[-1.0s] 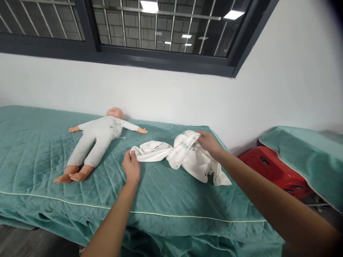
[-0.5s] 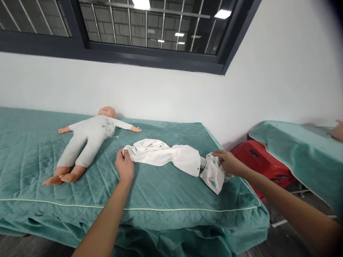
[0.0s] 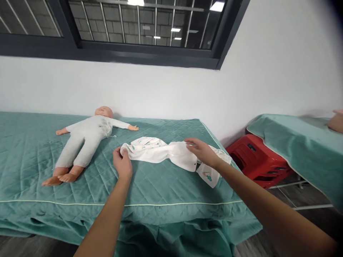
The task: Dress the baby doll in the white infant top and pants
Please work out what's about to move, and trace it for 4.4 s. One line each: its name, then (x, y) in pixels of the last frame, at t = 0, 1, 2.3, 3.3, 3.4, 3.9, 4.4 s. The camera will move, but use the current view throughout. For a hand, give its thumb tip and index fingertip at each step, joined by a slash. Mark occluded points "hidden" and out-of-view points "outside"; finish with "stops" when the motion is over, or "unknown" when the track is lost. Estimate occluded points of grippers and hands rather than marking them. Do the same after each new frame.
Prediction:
white infant top: (163, 152) (158, 158) (156, 161) (163, 168) (163, 170) (162, 172) (160, 168)
left hand: (125, 149)/(123, 147) (145, 156)/(145, 159) (110, 131)/(115, 153) (128, 145)/(128, 163) (130, 147)/(129, 164) (135, 155)/(134, 168) (150, 154)/(145, 156)
right hand: (189, 144)/(185, 140) (176, 150)/(174, 149) (149, 138)/(149, 137) (151, 145)/(151, 143) (151, 147)/(150, 145) (152, 149)/(150, 148) (155, 145)/(153, 146)

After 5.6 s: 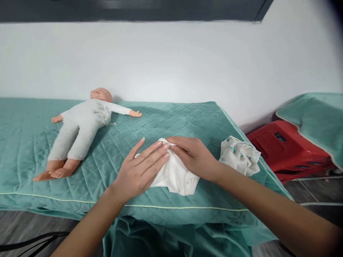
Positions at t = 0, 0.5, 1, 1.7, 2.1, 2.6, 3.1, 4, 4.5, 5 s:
white infant top: (174, 171) (164, 163) (163, 128) (140, 140) (139, 145) (142, 149) (167, 146) (164, 152) (165, 148) (169, 133)
left hand: (157, 165)/(171, 156) (148, 139)/(141, 142) (96, 110)/(97, 100) (85, 109)/(79, 102) (80, 115)/(77, 105) (91, 121)/(93, 112) (109, 124)/(111, 125) (155, 135)/(152, 128) (153, 132)/(149, 123) (159, 119)/(155, 112)
right hand: (170, 146)/(161, 145) (181, 146)/(176, 149) (238, 113)/(218, 106) (189, 139)/(180, 129) (189, 127)/(180, 122) (188, 120)/(185, 122) (239, 110)/(223, 110) (170, 136)/(176, 131) (173, 134)/(178, 120) (173, 120)/(182, 110)

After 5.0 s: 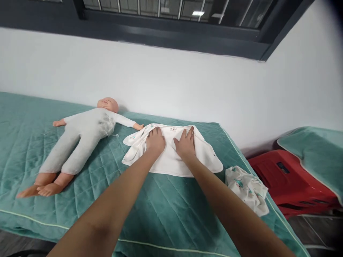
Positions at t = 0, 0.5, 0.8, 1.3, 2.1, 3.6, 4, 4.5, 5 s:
left hand: (162, 136)/(159, 128) (163, 133)/(159, 126) (163, 132)/(158, 125) (162, 133)/(157, 127) (159, 133)/(154, 132) (163, 154)/(156, 145) (163, 160)/(159, 153) (166, 166)/(164, 168) (133, 160)/(134, 153)
right hand: (176, 139)/(186, 130) (180, 135)/(185, 129) (182, 137)/(186, 126) (179, 137)/(186, 128) (178, 141)/(180, 134) (173, 151)/(178, 142) (176, 156)/(178, 147) (181, 165)/(183, 169) (172, 157)/(171, 155)

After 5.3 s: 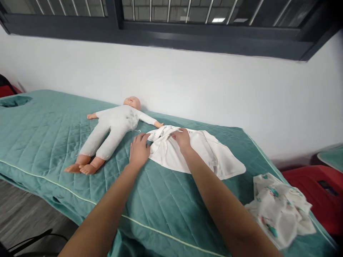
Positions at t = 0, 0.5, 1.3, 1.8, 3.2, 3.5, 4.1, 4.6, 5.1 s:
white infant top: (185, 151) (190, 151) (192, 152) (195, 153) (192, 152) (193, 152) (194, 153) (188, 153) (190, 152)
left hand: (146, 145)/(150, 135) (147, 126)/(146, 130) (154, 136)/(155, 134) (154, 152)/(157, 149) (165, 153)/(167, 147) (175, 160)/(179, 158) (173, 160)/(176, 158) (171, 158)/(173, 156) (171, 157)/(173, 155)
right hand: (174, 132)/(178, 128) (172, 130)/(177, 125) (176, 133)/(179, 126) (179, 134)/(181, 129) (180, 128)/(178, 126) (199, 134)/(197, 129) (212, 138)/(207, 139) (218, 151)/(220, 146) (241, 145)/(241, 139)

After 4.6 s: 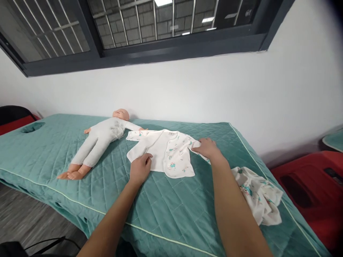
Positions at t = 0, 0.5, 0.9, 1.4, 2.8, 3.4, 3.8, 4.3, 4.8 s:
white infant top: (166, 152) (167, 151) (167, 151) (168, 151) (170, 152) (171, 153) (173, 153) (172, 154) (172, 156)
left hand: (148, 158)/(152, 157) (147, 157)/(151, 156) (146, 157)/(151, 155) (156, 160)/(159, 157) (190, 166)/(195, 167) (159, 139)/(157, 133) (158, 137)/(155, 131) (161, 138)/(162, 138) (168, 139)/(168, 134)
right hand: (194, 147)/(198, 142) (215, 139)/(217, 133) (215, 141)/(221, 138) (189, 136)/(187, 134) (177, 141)/(176, 136) (178, 143)/(184, 135) (185, 140)/(190, 133) (176, 142)/(174, 138) (170, 142)/(174, 136)

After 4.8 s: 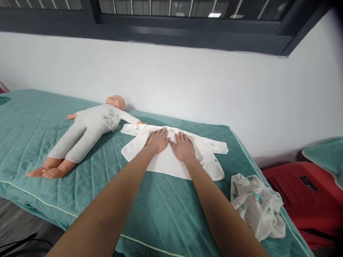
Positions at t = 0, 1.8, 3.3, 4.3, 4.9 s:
baby doll: (96, 119) (94, 112) (181, 141) stops
white infant top: (170, 153) (170, 153) (155, 152) stops
left hand: (169, 137)/(169, 131) (70, 108)/(85, 116) (137, 123)/(136, 121) (138, 129)/(139, 126) (142, 128)/(144, 129)
right hand: (172, 141)/(176, 134) (100, 86)/(121, 87) (189, 112)/(194, 109) (155, 126)/(160, 123) (152, 127)/(160, 126)

